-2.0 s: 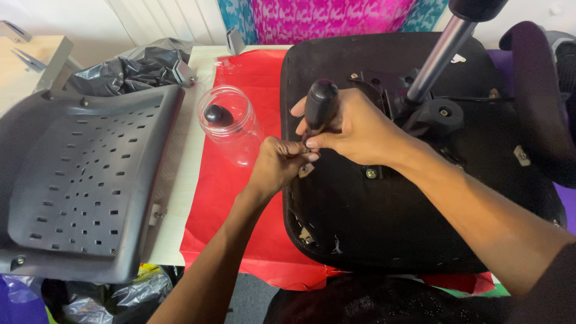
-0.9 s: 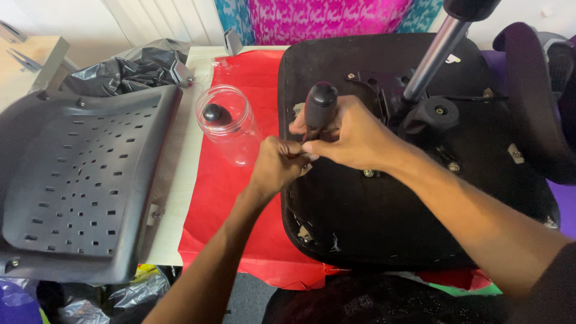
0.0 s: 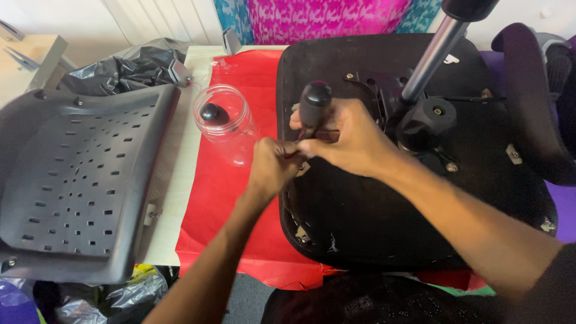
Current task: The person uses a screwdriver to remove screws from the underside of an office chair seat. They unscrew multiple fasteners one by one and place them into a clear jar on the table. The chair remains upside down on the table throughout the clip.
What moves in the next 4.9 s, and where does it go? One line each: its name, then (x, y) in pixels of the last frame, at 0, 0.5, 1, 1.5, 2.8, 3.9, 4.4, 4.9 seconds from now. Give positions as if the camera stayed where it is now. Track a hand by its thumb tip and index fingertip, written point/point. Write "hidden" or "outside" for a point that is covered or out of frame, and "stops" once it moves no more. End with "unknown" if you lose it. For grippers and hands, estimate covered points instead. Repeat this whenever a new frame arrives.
black-handled screwdriver: (313, 111) (316, 109) (323, 112) (323, 125) (314, 103) (317, 109) (313, 111) (319, 102)
left hand: (307, 154)/(308, 149) (306, 157)/(308, 155) (310, 158)/(309, 158) (313, 166)/(304, 171) (311, 155)/(311, 157) (313, 157)/(308, 164) (312, 159)/(311, 158) (310, 154)/(311, 154)
right hand: (303, 148)/(295, 117) (303, 148)/(299, 125) (298, 151)/(308, 126) (312, 167)/(308, 151) (302, 145)/(303, 118) (299, 148)/(301, 130) (313, 143)/(295, 124) (302, 142)/(303, 115)

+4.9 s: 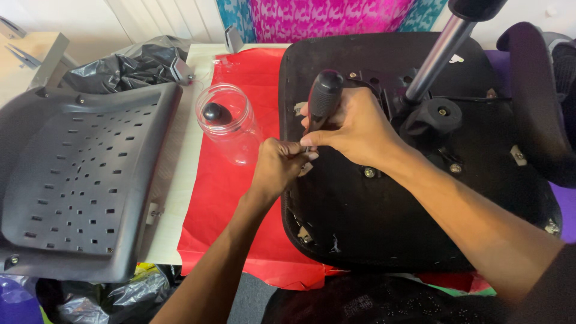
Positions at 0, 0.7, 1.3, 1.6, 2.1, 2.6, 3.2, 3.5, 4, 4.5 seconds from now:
black-handled screwdriver: (323, 102) (324, 106) (311, 112) (313, 112) (319, 114) (316, 108) (343, 89) (334, 93) (323, 102) (315, 108)
left hand: (313, 154)/(314, 154) (314, 156)/(317, 155) (317, 159)/(316, 164) (316, 158)/(316, 162) (314, 162)/(314, 164) (311, 156)/(313, 155) (315, 144)/(317, 132) (315, 151)/(321, 147) (312, 151)/(314, 149) (316, 157)/(319, 155)
right hand: (306, 142)/(307, 115) (306, 148)/(314, 123) (313, 146)/(298, 120) (304, 151)/(304, 126) (314, 149)/(295, 126) (304, 146)/(300, 119) (327, 116)/(322, 91) (320, 126)/(314, 100) (310, 138)/(305, 112) (316, 142)/(298, 113)

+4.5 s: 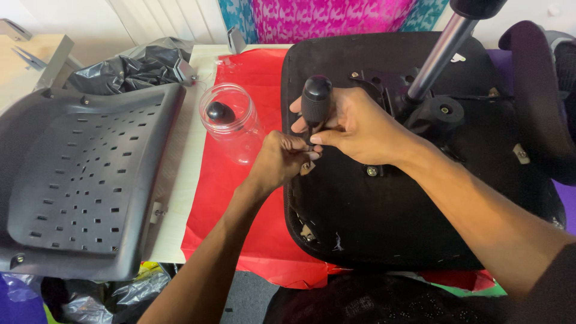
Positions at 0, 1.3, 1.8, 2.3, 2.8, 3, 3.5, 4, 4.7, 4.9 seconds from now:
black-handled screwdriver: (315, 106) (326, 101) (328, 102) (328, 109) (326, 99) (326, 110) (321, 97) (325, 107) (319, 108) (339, 90)
left hand: (316, 156)/(319, 154) (317, 154)/(320, 149) (319, 153)/(318, 153) (321, 159)/(320, 159) (320, 154)/(321, 150) (321, 157)/(320, 159) (318, 150)/(318, 148) (316, 157)/(318, 152) (319, 159)/(320, 157) (314, 155)/(319, 136)
right hand: (316, 140)/(298, 111) (313, 136)/(306, 108) (306, 143)/(313, 110) (315, 142)/(304, 115) (313, 137)/(308, 111) (320, 143)/(302, 114) (308, 137)/(308, 110) (317, 143)/(304, 117) (315, 145)/(299, 123) (324, 124)/(314, 96)

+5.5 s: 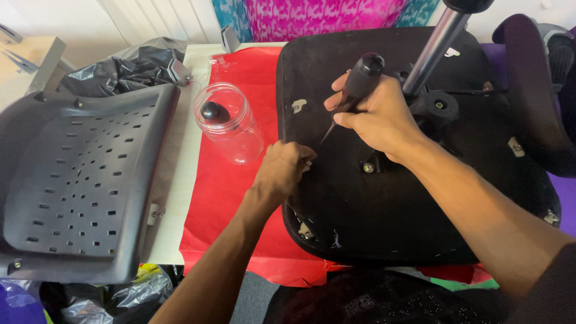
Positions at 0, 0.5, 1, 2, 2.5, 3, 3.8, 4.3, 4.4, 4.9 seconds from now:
black-handled screwdriver: (356, 90) (351, 95) (325, 94) (317, 94) (319, 95) (318, 100) (319, 108) (320, 106) (320, 110) (310, 114)
left hand: (306, 163)/(312, 156) (309, 148)/(299, 126) (308, 150)/(314, 141) (305, 150)/(314, 150) (300, 151)/(315, 147) (310, 154)/(314, 152) (312, 154)/(315, 151) (313, 148)/(312, 153) (314, 149)/(314, 155) (311, 153)/(314, 151)
right hand: (338, 117)/(336, 90) (329, 123)/(327, 97) (312, 130)/(307, 100) (293, 133)/(312, 111) (292, 133)/(317, 112) (307, 138)/(300, 112) (301, 143)/(295, 125) (293, 136)/(304, 118) (295, 143)/(304, 120) (293, 148)/(285, 124)

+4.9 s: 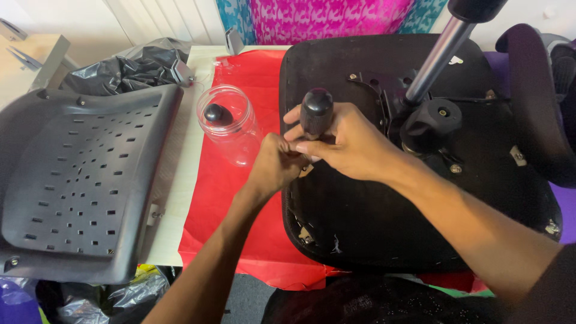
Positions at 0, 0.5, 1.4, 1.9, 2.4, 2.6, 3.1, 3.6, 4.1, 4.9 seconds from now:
black-handled screwdriver: (316, 117) (317, 117) (324, 107) (301, 98) (318, 105) (312, 109) (333, 112) (321, 100) (331, 101) (328, 111)
right hand: (299, 150)/(291, 127) (304, 149)/(300, 134) (309, 139)/(295, 106) (303, 136)/(310, 114) (318, 140)/(306, 119) (315, 143)/(305, 125) (311, 144)/(304, 112) (308, 135)/(306, 108) (323, 143)/(312, 110) (317, 147)/(310, 113)

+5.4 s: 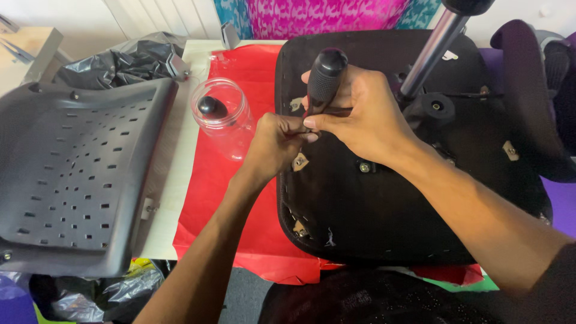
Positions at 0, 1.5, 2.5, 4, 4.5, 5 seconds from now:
left hand: (314, 136)/(315, 135) (313, 140)/(327, 135) (317, 138)/(322, 131) (313, 139)/(314, 140) (319, 141)/(320, 137) (315, 142)/(313, 139)
right hand: (309, 124)/(309, 82) (298, 129)/(308, 99) (301, 112)/(314, 100) (296, 122)/(304, 95) (307, 117)/(306, 86) (300, 126)/(291, 91)

